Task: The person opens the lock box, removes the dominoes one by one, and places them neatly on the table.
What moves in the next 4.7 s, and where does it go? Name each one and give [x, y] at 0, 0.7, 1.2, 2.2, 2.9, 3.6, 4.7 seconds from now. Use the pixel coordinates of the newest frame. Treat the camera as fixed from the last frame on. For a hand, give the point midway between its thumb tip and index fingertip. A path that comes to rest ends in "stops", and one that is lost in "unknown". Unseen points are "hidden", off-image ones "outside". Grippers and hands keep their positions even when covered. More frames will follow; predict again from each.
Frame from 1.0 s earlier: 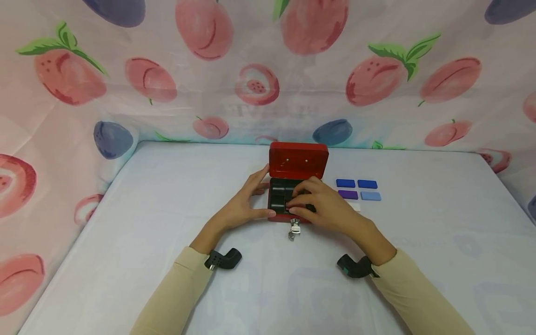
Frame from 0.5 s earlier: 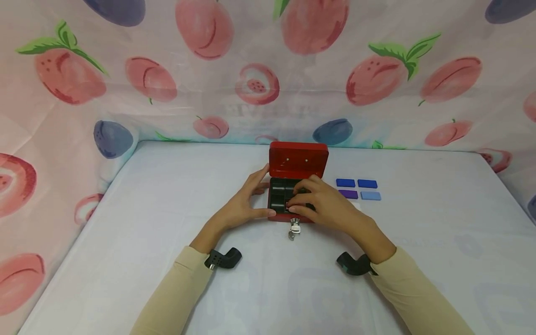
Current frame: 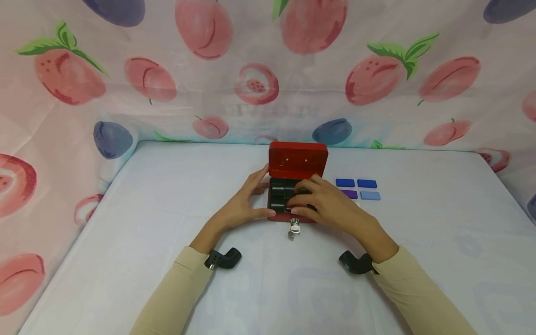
right hand: [292, 211] [291, 211] [293, 212] [294, 213] [296, 214] [293, 213] [309, 209]

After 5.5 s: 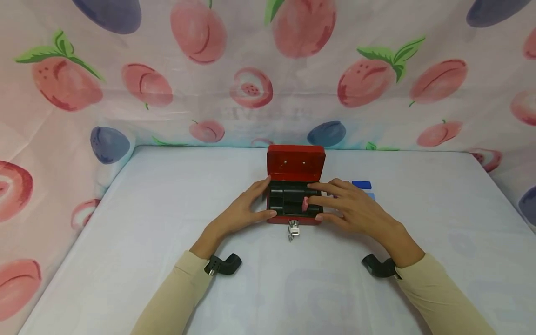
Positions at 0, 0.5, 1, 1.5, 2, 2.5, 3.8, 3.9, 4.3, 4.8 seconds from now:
pink domino: [305, 203] [305, 203] [305, 203] [302, 202] [303, 201] [303, 201] [308, 199] [308, 199] [308, 198] [319, 193]
right hand: [313, 211] [312, 210] [312, 208] [305, 209] [304, 210] [304, 209] [311, 204] [311, 204] [310, 203] [322, 197]

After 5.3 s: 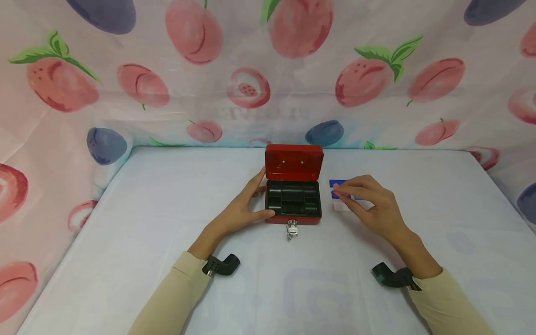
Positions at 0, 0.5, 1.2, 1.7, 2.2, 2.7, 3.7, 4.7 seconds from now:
pink domino: [337, 190] [350, 191] [368, 192] [369, 200] [365, 206] [364, 208] [363, 208] hidden
right hand: [339, 195] [354, 196] [372, 198] [373, 203] [368, 209] stops

